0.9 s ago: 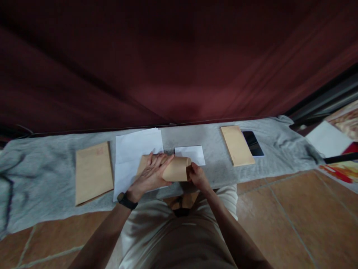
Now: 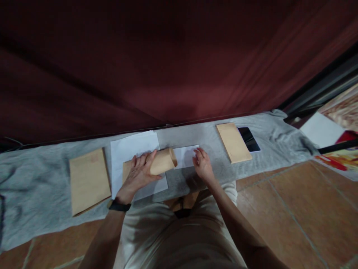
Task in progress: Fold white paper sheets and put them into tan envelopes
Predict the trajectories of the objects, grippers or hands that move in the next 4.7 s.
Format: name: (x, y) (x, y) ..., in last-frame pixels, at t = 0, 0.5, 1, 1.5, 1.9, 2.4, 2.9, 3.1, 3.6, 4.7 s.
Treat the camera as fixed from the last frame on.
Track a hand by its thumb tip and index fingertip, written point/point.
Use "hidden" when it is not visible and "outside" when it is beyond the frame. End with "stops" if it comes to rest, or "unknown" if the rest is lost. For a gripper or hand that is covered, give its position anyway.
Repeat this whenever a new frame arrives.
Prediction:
narrow tan envelope: (150, 166) (144, 165) stops
folded white paper: (186, 156) (185, 158) (193, 159) (194, 158) (192, 156) (193, 159) (194, 159) (200, 154) (195, 157) (194, 158)
left hand: (160, 175)/(155, 151) (156, 174)/(149, 150) (193, 181)/(193, 164) (190, 166)/(191, 153) (189, 163)/(188, 152) (187, 168)/(184, 156) (188, 165)/(183, 154) (192, 159)/(188, 149) unknown
right hand: (195, 158)/(193, 151) (195, 158)/(199, 153) (203, 158)/(205, 162) (189, 157)/(185, 151) (193, 161)/(192, 151) (204, 159)/(207, 149) (196, 170)/(197, 156) (203, 157)/(197, 150) (208, 159)/(209, 153) (206, 160)/(209, 151)

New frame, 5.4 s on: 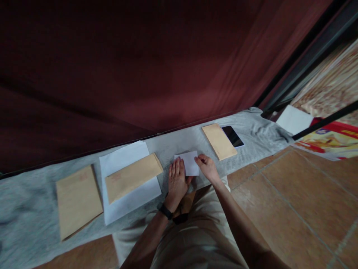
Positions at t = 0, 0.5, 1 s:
folded white paper: (187, 164) (179, 160) (184, 160)
left hand: (189, 174)/(183, 160) (177, 162)/(182, 161) (184, 170)/(182, 160)
right hand: (195, 158)/(196, 164) (190, 160)/(189, 161) (195, 160)/(194, 159)

